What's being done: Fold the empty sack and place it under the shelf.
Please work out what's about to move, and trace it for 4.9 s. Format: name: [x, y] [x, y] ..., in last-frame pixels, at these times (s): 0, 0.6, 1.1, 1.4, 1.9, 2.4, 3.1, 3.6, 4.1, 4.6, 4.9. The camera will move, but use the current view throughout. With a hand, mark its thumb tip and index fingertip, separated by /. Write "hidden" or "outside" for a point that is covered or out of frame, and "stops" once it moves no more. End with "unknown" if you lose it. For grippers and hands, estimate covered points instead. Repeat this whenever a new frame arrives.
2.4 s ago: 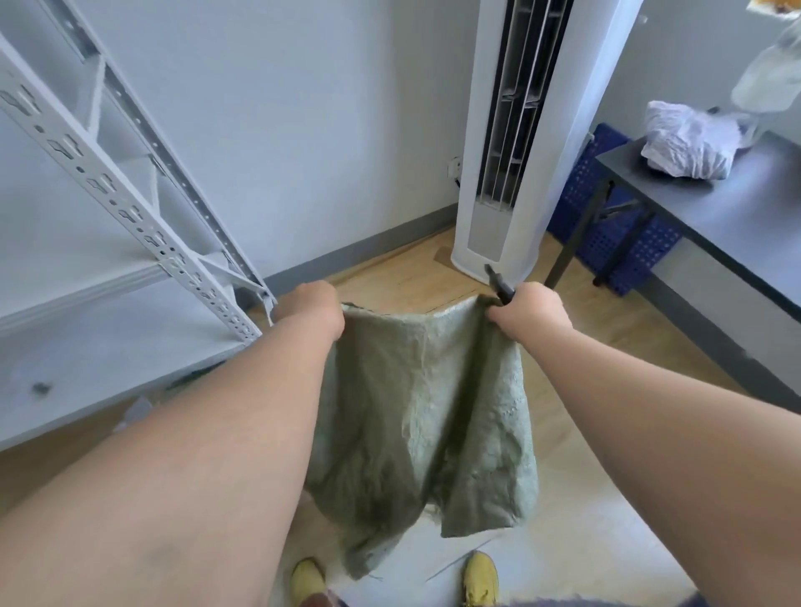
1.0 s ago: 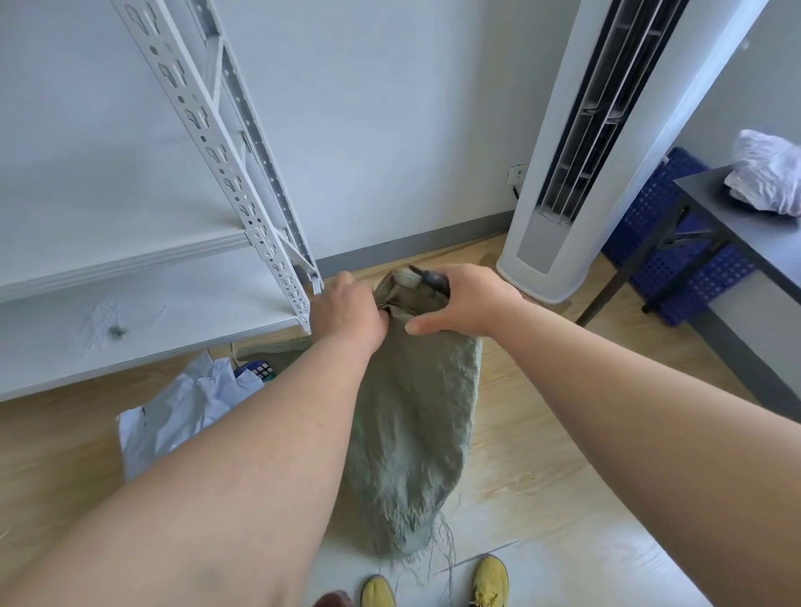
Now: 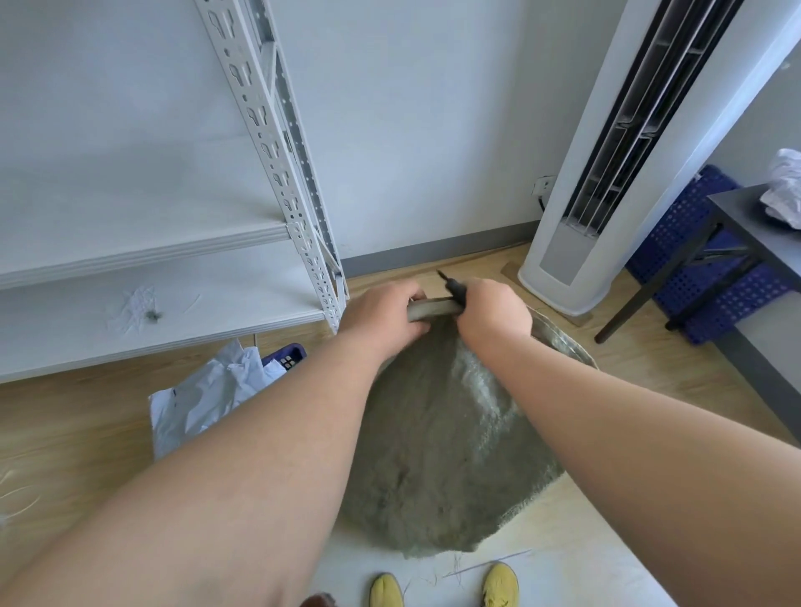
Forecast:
green woven sack: [444, 432] [497, 414] [502, 401] [498, 413] [497, 413] [492, 406] [492, 401] [499, 376] [497, 368] [492, 382] [475, 369]
black utility knife: [456, 290] [532, 293] [544, 303] [559, 322] [554, 319] [527, 294] [534, 277] [559, 248] [562, 204] [526, 239] [553, 282]
left hand: [427, 323]/[422, 298] [440, 414]/[455, 322] [467, 315]/[455, 314] [451, 350]/[463, 319] [457, 303]/[469, 296] [449, 282]/[458, 279] [475, 265]/[473, 282] [468, 293]/[466, 294] [457, 330]/[452, 325] [485, 258]/[458, 243] [434, 228]/[422, 235]
right hand: [464, 307]/[458, 297] [540, 318]/[512, 301] [500, 295]/[518, 304] [521, 297]/[533, 297] [516, 297]/[521, 284] [502, 303]/[509, 289] [499, 272]/[510, 274] [530, 252]/[549, 238] [556, 214]/[555, 203] [498, 243]/[501, 235] [513, 306]/[536, 273]

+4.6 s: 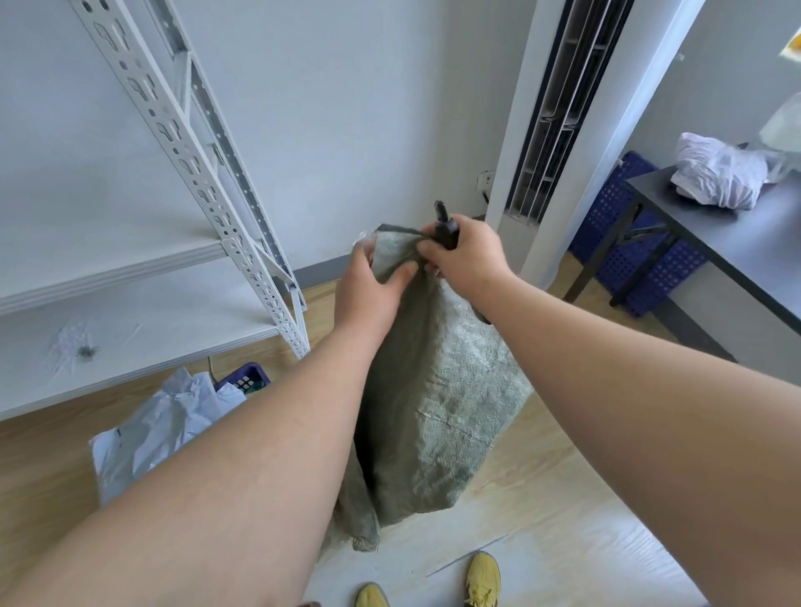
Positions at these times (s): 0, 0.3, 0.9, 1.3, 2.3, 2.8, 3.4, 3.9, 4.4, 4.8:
green woven sack: [432, 382] [417, 371] [389, 349] [406, 387] [411, 374] [400, 364] [383, 364] [365, 357] [345, 332] [354, 303]
black utility knife: [449, 238] [483, 276] [492, 265] [488, 270] [488, 327] [461, 321] [420, 247] [458, 210] [431, 308] [443, 277]
left hand: [412, 259]/[386, 247] [358, 235]/[349, 242] [288, 201]/[280, 229] [293, 247]/[274, 257] [402, 303]/[409, 291] [424, 310]/[410, 289] [383, 264]/[379, 247] [345, 259]/[335, 262] [325, 212]/[322, 211] [337, 287]/[332, 267]
right hand: [423, 244]/[425, 236] [448, 304]/[467, 269] [497, 270]/[501, 269] [450, 300]/[486, 293] [453, 281]/[460, 295] [431, 265]/[435, 283] [412, 265]/[408, 232] [406, 226]/[457, 172] [376, 274]/[388, 263] [396, 211]/[397, 230]

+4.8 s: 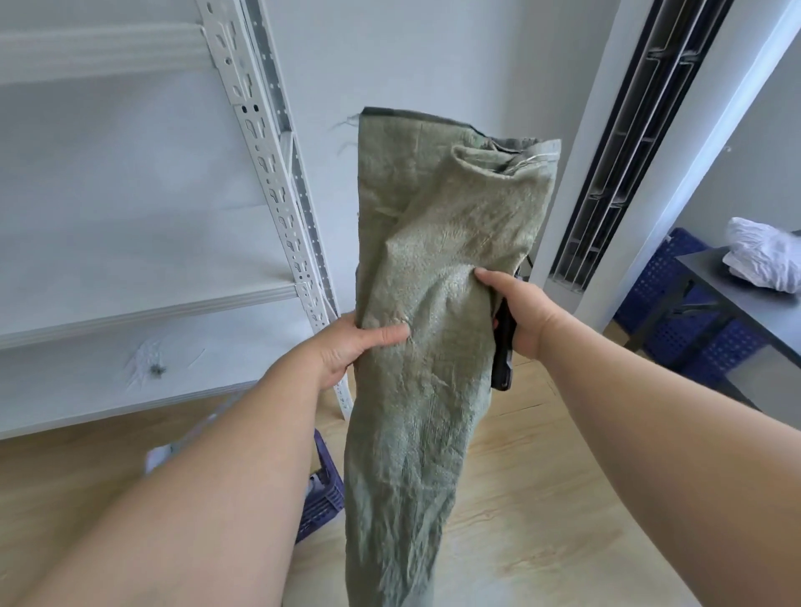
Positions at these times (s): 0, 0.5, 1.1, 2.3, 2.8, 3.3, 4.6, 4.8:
green woven sack: [425, 350] [406, 388] [415, 443] [413, 463] [405, 448] [403, 438] [393, 383] [377, 368]
black utility knife: [506, 335] [500, 397] [501, 374] [494, 379] [501, 395] [469, 372] [491, 388] [523, 411]
left hand: [419, 335]/[407, 317] [381, 300]/[389, 315] [396, 343]/[382, 349] [408, 377]/[391, 364] [396, 357]/[371, 346] [417, 381]/[401, 362] [364, 365]/[371, 370] [360, 368]/[368, 361]
right hand: [468, 275]/[466, 290] [447, 362]/[454, 374] [463, 311]/[469, 334] [445, 326]/[467, 338] [438, 339]/[463, 358] [421, 352]/[425, 349] [436, 400]/[438, 374] [462, 379]/[470, 392]

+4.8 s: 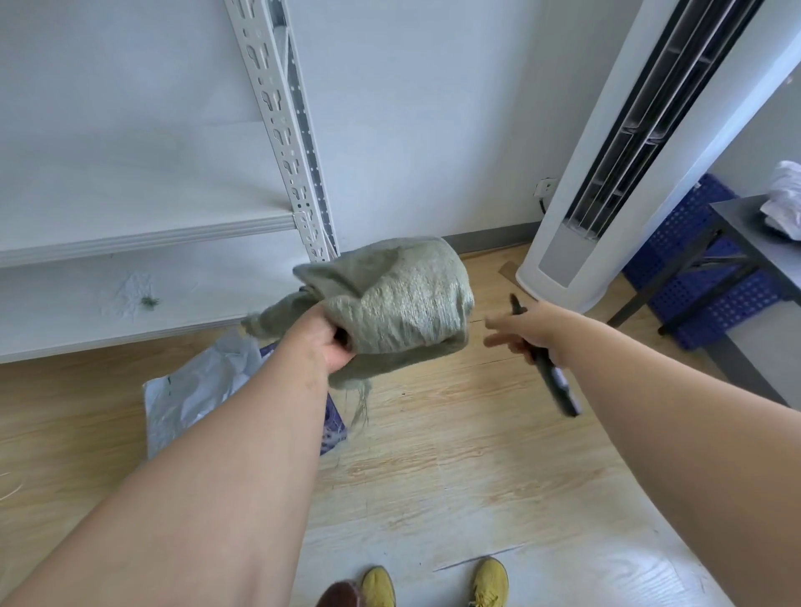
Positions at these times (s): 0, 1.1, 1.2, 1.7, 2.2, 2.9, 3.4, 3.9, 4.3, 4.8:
green woven sack: [388, 307] [410, 347] [417, 347] [391, 287] [481, 261] [485, 180] [437, 196] [419, 270] [381, 301] [378, 312]
black utility knife: [543, 358] [500, 347] [504, 347] [531, 272] [500, 221] [511, 224] [461, 234] [437, 302] [418, 337] [410, 336]
left hand: [368, 305]/[378, 298] [378, 281]/[375, 312] [396, 315]/[384, 323] [386, 284]/[370, 278] [473, 232]/[479, 217] [464, 170]/[436, 208] [432, 200]/[427, 223] [411, 281]/[400, 287] [365, 316]/[354, 315] [375, 334]/[372, 321]
right hand: [480, 323]/[486, 337] [453, 345]/[448, 328] [450, 343]/[448, 327] [474, 267]/[504, 275] [473, 257]/[479, 190] [493, 175]/[503, 180] [445, 198]/[449, 213] [427, 279]/[432, 289] [403, 324]/[405, 327] [396, 328]/[388, 319]

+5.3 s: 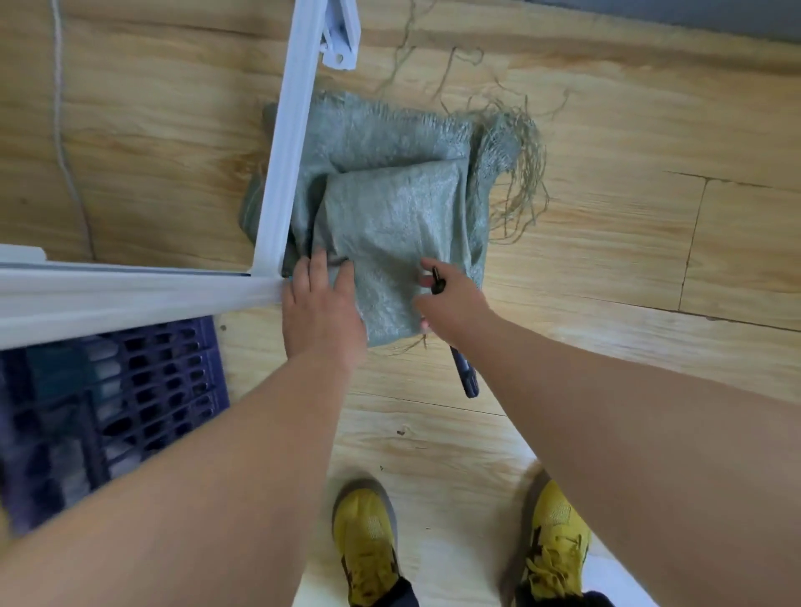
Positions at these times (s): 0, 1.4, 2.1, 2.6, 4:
green woven sack: [382, 213] [361, 292] stops

